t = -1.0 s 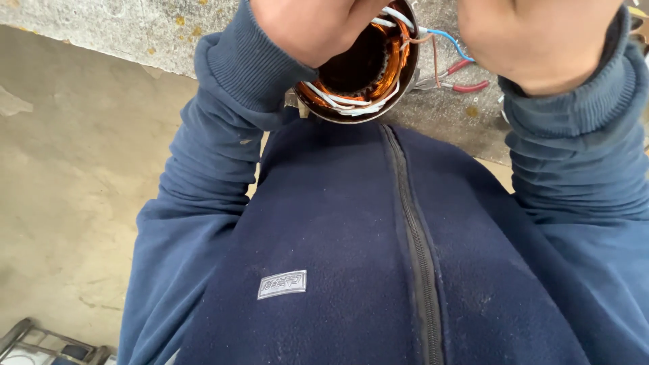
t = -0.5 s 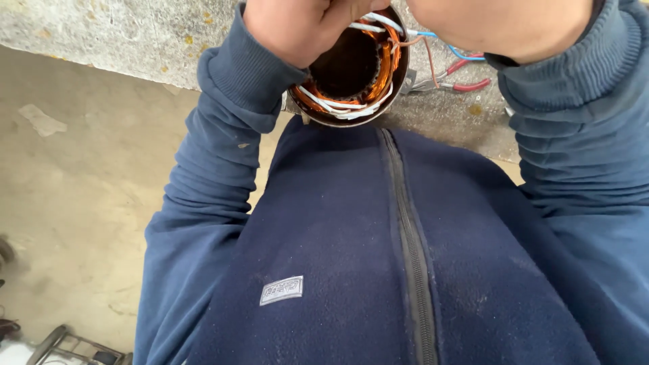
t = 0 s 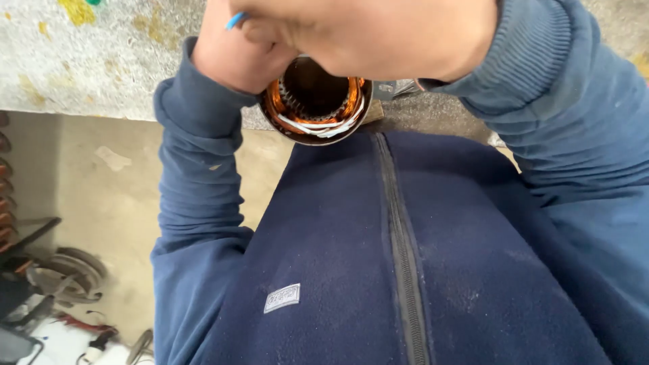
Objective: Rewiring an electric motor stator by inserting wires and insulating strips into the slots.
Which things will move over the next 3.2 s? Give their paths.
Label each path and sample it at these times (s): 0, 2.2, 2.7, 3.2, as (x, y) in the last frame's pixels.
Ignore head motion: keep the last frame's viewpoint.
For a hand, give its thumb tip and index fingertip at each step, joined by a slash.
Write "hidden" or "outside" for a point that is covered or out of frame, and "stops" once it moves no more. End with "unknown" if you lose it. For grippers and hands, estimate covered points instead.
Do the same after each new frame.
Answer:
motor stator with copper windings: (316, 87) (313, 88) (341, 94) (367, 99)
blue wire with white sleeve: (237, 20) (338, 6) (368, 23) (400, 43)
left hand: (300, 33)/(291, 29) (314, 34)/(321, 25) unknown

